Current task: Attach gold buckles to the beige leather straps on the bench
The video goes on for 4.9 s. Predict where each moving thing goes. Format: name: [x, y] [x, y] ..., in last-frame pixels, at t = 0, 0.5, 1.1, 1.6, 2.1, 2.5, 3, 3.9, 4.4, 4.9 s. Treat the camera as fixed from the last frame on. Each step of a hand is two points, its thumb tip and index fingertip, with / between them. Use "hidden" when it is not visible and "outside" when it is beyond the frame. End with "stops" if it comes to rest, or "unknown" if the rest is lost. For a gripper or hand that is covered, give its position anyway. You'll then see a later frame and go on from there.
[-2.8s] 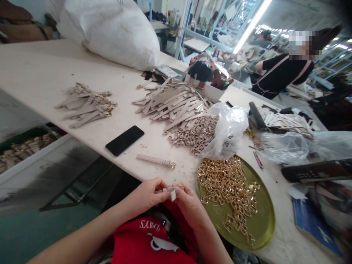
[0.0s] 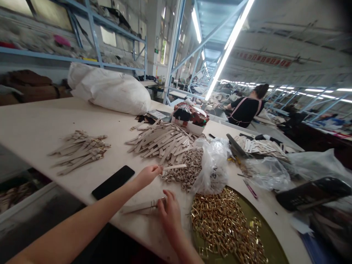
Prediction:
beige leather strap: [171, 167] [147, 216] [148, 231] [160, 228] [167, 228] [167, 220] [166, 222] [166, 238] [164, 234] [165, 239]
gold buckle: hidden hidden hidden hidden hidden [198, 199] [176, 225] [174, 228] [161, 234] [161, 236]
left hand: [163, 167]/[160, 175] [154, 209]/[158, 209] [164, 208]/[165, 212] [164, 227]/[161, 238] [168, 229]/[171, 229] [169, 222]/[168, 232] [175, 227]/[173, 228] [166, 243]/[165, 254] [164, 241]/[164, 245] [164, 243]/[160, 251]
right hand: [164, 199]/[163, 191] [187, 179]/[185, 178] [187, 185]/[184, 187] [168, 223]/[168, 216] [172, 232]/[172, 223] [197, 205]/[197, 210] [174, 234]/[174, 227] [178, 228]/[178, 221] [166, 236]/[167, 238] [169, 239]/[168, 246]

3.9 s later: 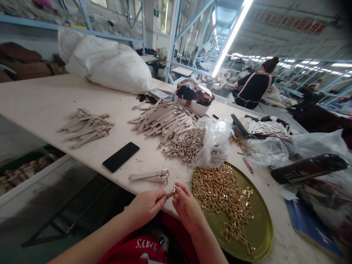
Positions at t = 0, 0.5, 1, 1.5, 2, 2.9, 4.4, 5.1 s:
beige leather strap: [168, 196] [166, 193] [167, 196] [166, 193] [164, 178] [165, 189] [163, 201] [165, 207]
gold buckle: [175, 189] [163, 193] [164, 194] [158, 192] hidden hidden [173, 199] [173, 204]
left hand: [168, 198]/[167, 206] [166, 197]/[166, 200] [166, 199]/[163, 204] [169, 194]/[165, 193] [167, 176]/[165, 182] [167, 190]/[165, 197] [163, 206]/[163, 202] [164, 207]/[165, 208]
right hand: [178, 189]/[178, 185] [168, 193]/[168, 196] [170, 196]/[170, 201] [175, 185]/[171, 192] [181, 164]/[179, 165] [171, 187]/[170, 184] [168, 200]/[167, 197] [168, 205]/[166, 206]

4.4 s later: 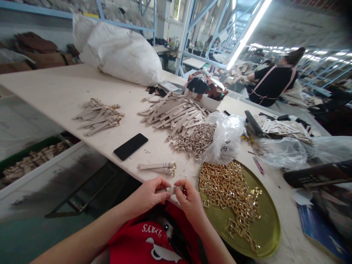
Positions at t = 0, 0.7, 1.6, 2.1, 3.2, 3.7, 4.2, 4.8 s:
beige leather strap: [171, 191] [172, 196] [158, 162] stops
beige leather strap: hidden hidden hidden [173, 124] [159, 187] [172, 180] [178, 186] [177, 177]
gold buckle: [181, 189] [180, 195] [167, 160] hidden [173, 161] stops
left hand: [171, 195]/[171, 191] [172, 196]/[172, 197] [164, 154]/[162, 156] [173, 127]/[172, 127] [174, 174]/[173, 174] [175, 178]/[169, 183] [178, 186]/[177, 181] [178, 177]/[175, 184]
right hand: [176, 190]/[174, 187] [176, 194]/[173, 196] [169, 156]/[167, 159] [171, 157]/[168, 156] [182, 167]/[180, 166] [181, 175]/[180, 173] [177, 188]/[175, 186] [203, 181]/[201, 183]

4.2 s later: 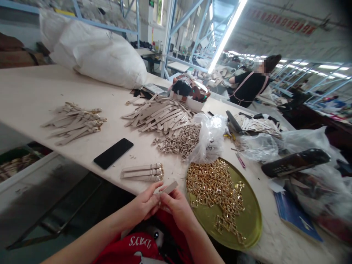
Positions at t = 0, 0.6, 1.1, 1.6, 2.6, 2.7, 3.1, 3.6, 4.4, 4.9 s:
beige leather strap: [163, 192] [163, 182] [157, 184] [158, 185] [162, 185] [163, 186] [155, 187] [157, 194] [159, 189] [160, 193]
gold buckle: hidden [191, 180] [169, 183] [167, 187] [168, 184] [168, 183] [168, 182] [167, 186] [156, 189] [157, 194]
left hand: [163, 192]/[164, 186] [164, 182]/[161, 190] [169, 177]/[167, 181] [166, 188]/[165, 186] [166, 189]/[166, 192] [165, 188]/[165, 193] [154, 191]/[153, 199] [157, 198]/[157, 204] [161, 192]/[158, 198] [162, 195]/[159, 202]
right hand: [163, 194]/[161, 192] [190, 183]/[189, 185] [171, 187]/[171, 188] [168, 189]/[169, 186] [164, 191]/[163, 186] [163, 190]/[163, 187] [169, 185]/[170, 179] [169, 187]/[168, 182] [160, 191]/[160, 192] [165, 192]/[162, 199]

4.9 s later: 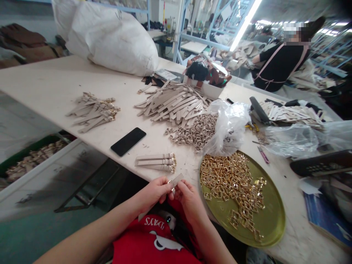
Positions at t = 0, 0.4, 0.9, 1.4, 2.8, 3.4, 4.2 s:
beige leather strap: [173, 183] [176, 189] [174, 171] [173, 166] [177, 176] [173, 187] [172, 188]
gold buckle: [170, 183] [170, 188] hidden hidden [170, 174] [177, 185] [184, 185]
small beige leather loop: hidden hidden hidden [190, 155] [178, 177] [172, 185] [173, 188]
left hand: [175, 185]/[172, 191] [177, 193]/[169, 197] [177, 172]/[177, 175] [176, 165]/[175, 170] [174, 178]/[176, 171] [174, 185]/[169, 184] [173, 192]/[174, 190]
right hand: [178, 182]/[175, 188] [174, 191]/[175, 193] [196, 153]/[194, 153] [190, 154]/[190, 155] [186, 173]/[179, 176] [177, 188]/[174, 189] [177, 186]/[177, 181]

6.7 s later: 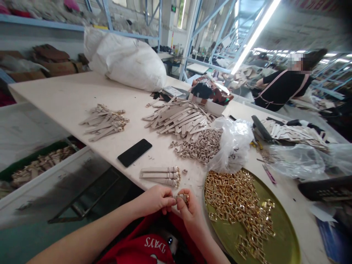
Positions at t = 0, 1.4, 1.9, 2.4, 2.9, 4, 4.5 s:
beige strap with gold buckle: [161, 181] [108, 122] hidden hidden hidden hidden hidden
beige strap with gold buckle: [159, 175] [107, 117] hidden hidden hidden hidden hidden
beige leather strap: [160, 170] [106, 111] hidden hidden hidden hidden hidden
beige leather strap: [176, 199] [112, 114] hidden hidden hidden hidden hidden
beige leather strap: hidden hidden hidden [187, 127] [167, 126] [165, 189] [162, 197]
left hand: [177, 203]/[172, 207] [116, 118]/[117, 112] unknown
right hand: [179, 199]/[177, 199] [175, 181]/[177, 172] unknown

